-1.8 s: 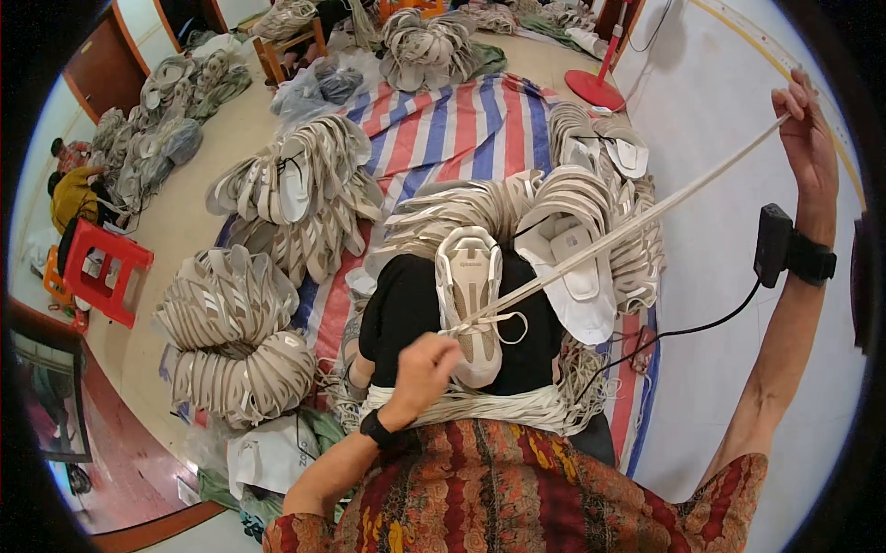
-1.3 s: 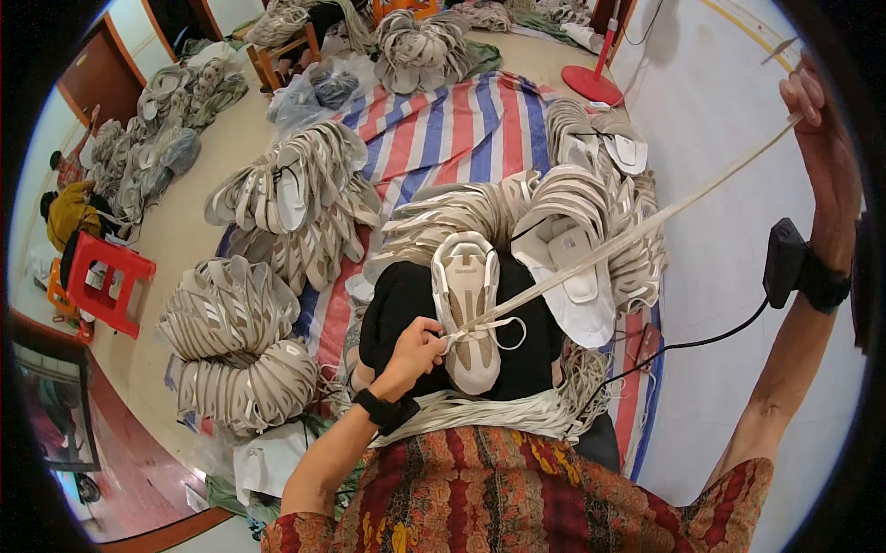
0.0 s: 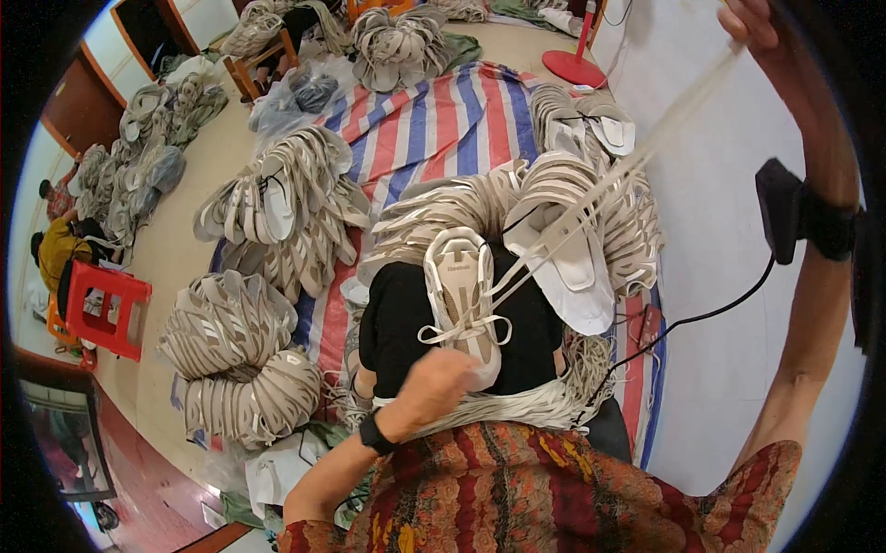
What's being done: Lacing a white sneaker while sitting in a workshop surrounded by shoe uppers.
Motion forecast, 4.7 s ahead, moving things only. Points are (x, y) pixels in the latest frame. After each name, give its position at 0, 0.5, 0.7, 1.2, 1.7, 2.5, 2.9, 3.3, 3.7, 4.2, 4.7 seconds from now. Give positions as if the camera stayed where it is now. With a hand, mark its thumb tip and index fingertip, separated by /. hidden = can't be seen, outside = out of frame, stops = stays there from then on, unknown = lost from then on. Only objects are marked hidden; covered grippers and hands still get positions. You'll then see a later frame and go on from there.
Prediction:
white shoelace: hidden hidden (483, 321) (472, 321) (461, 320) (462, 322) (468, 327) stops
left hand: (470, 379)/(474, 361) (490, 392)/(500, 373) (470, 349)/(479, 347) (371, 272)/(374, 292) (290, 341)/(296, 350) (439, 320)/(427, 330) (327, 366)/(331, 367) (222, 434)/(225, 434) (187, 507)/(189, 509) (163, 495)/(164, 490) (314, 303)/(309, 286)

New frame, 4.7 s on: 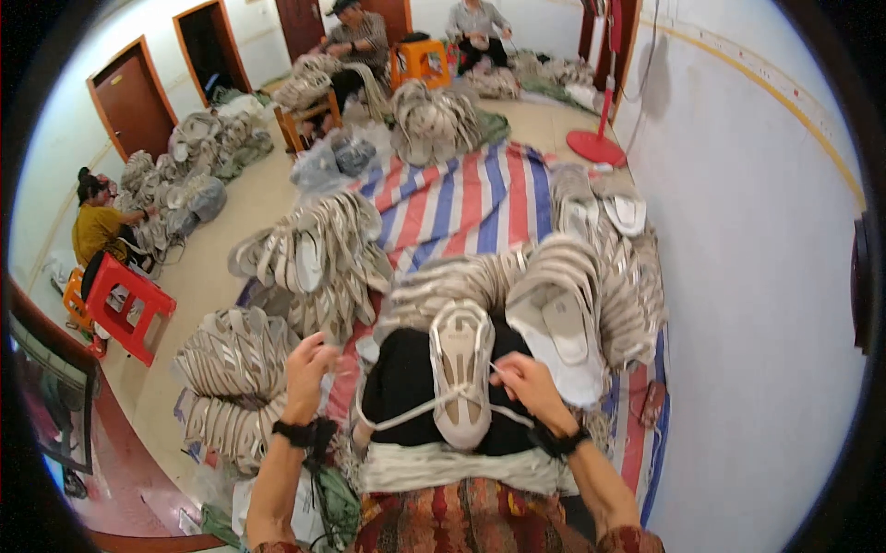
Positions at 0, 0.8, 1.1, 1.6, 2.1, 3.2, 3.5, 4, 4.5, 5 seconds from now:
left hand: (330, 349)/(327, 334) (470, 370)/(468, 376) (472, 368)/(472, 374) (429, 366)/(434, 367) (439, 389)/(439, 394) (441, 392)/(442, 378) (439, 394)/(442, 372) (443, 395)/(440, 381) (433, 433)/(429, 418) (440, 402)/(433, 397)
right hand: (502, 369)/(498, 372) (489, 381)/(489, 383) (487, 381)/(488, 381) (488, 369)/(488, 365) (457, 383)/(455, 375) (456, 387)/(448, 380) (456, 383)/(456, 379) (458, 380)/(462, 378) (534, 349)/(530, 329) (581, 298)/(582, 297)

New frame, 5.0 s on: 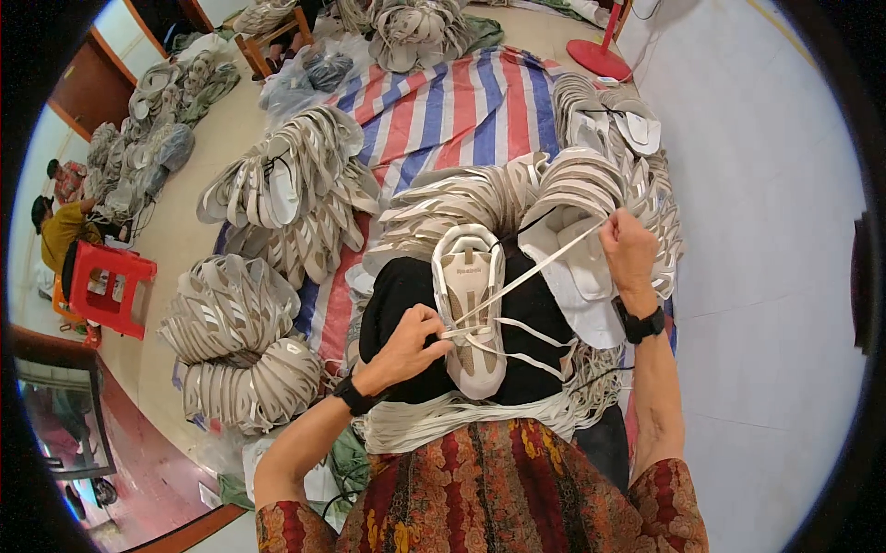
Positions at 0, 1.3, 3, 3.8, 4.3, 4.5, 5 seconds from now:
left hand: (447, 347)/(439, 342) (487, 318)/(486, 310) (449, 310)/(441, 300) (315, 305)/(305, 291) (444, 323)/(432, 324) (426, 324)/(415, 329) (191, 404)/(191, 403)
right hand: (610, 227)/(611, 225) (501, 320)/(501, 302) (558, 344)/(572, 349) (501, 305)/(495, 293) (488, 316)/(492, 317) (512, 298)/(513, 300) (771, 266)/(774, 271)

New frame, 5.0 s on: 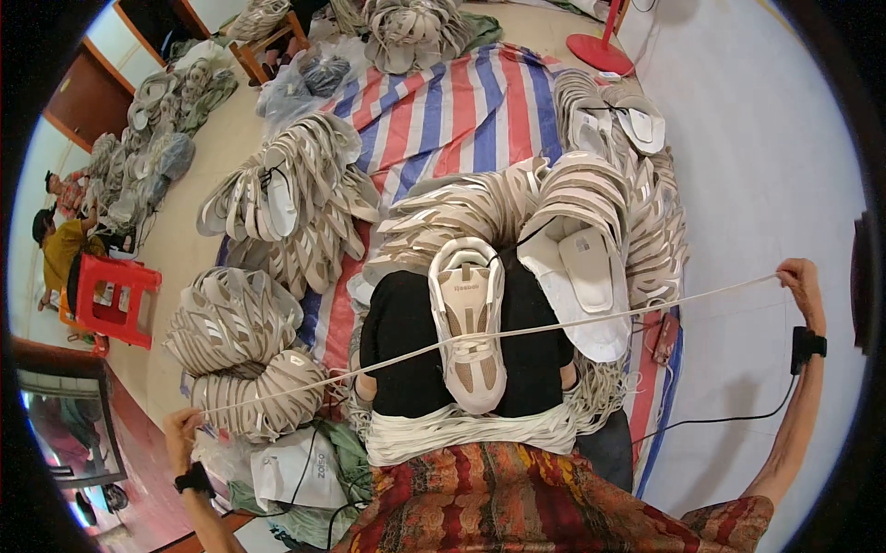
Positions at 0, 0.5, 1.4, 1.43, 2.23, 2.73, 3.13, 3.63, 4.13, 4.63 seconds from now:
left hand: (198, 418)/(198, 417) (150, 442)/(148, 435) (479, 310)/(481, 312) (480, 310)/(482, 311) (437, 335)/(439, 339) (442, 331)/(438, 327) (439, 338)/(439, 319) (468, 317)/(471, 310) (454, 312)/(452, 309) (355, 308)/(352, 288)
right hand: (779, 273)/(782, 278) (818, 358)/(817, 344) (502, 324)/(500, 326) (502, 323)/(500, 324) (462, 330)/(456, 320) (462, 338)/(452, 324) (451, 333)/(451, 327) (501, 330)/(505, 328) (519, 315)/(513, 320) (619, 282)/(633, 262)

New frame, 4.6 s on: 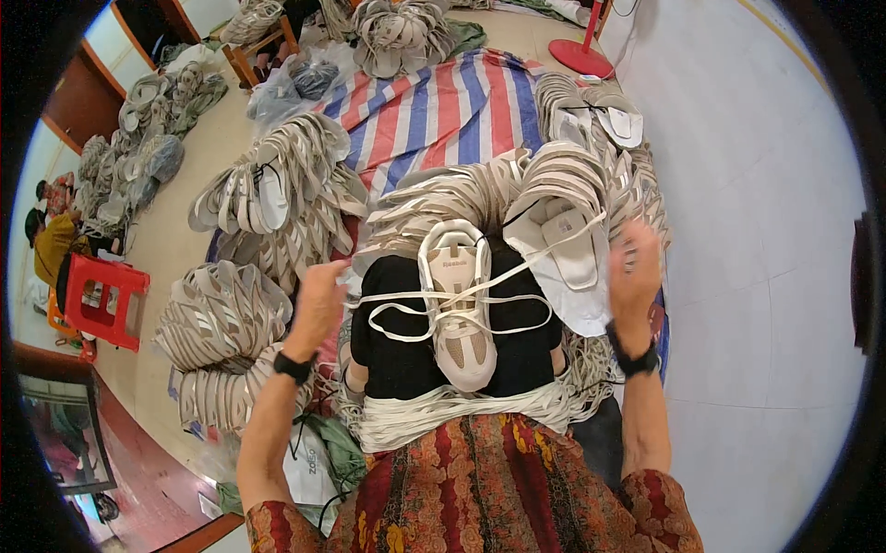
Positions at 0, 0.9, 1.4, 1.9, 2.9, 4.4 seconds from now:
left hand: (347, 290)/(344, 270) (234, 278)/(230, 278) (425, 344)/(426, 329) (434, 329)/(430, 314) (421, 317)/(418, 309) (156, 416)/(152, 411)
right hand: (601, 252)/(613, 234) (492, 298)/(486, 276) (587, 246)/(594, 248) (499, 316)/(495, 289) (503, 258)/(511, 274) (797, 304)/(796, 291)

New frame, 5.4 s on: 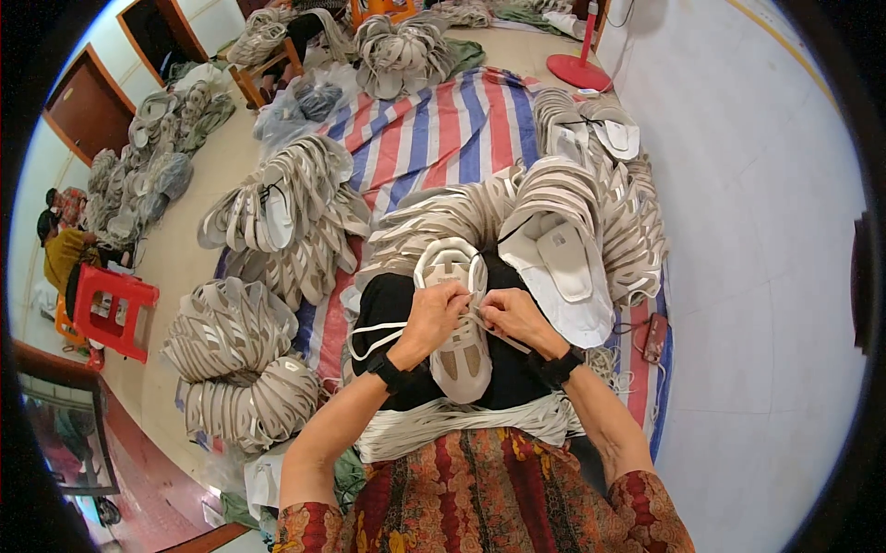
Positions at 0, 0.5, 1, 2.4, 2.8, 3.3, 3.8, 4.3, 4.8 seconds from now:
white shoelace: (461, 329) (451, 325) (443, 333) (457, 326) (461, 331) (457, 321) (452, 323) (455, 328) (452, 331)
left hand: (466, 297)/(468, 297) (413, 307)/(415, 309) (423, 325)/(424, 332) (452, 302)/(456, 297) (468, 307)/(470, 300) (435, 302)/(432, 296) (428, 290)/(425, 280) (440, 307)/(436, 264) (440, 308)/(436, 263)
right hand: (485, 310)/(486, 316) (464, 301)/(464, 292) (443, 318)/(438, 310) (494, 271)/(492, 265) (488, 310)/(472, 280) (471, 318)/(460, 298) (456, 365)/(451, 359) (471, 314)/(470, 307) (459, 310)/(462, 308)

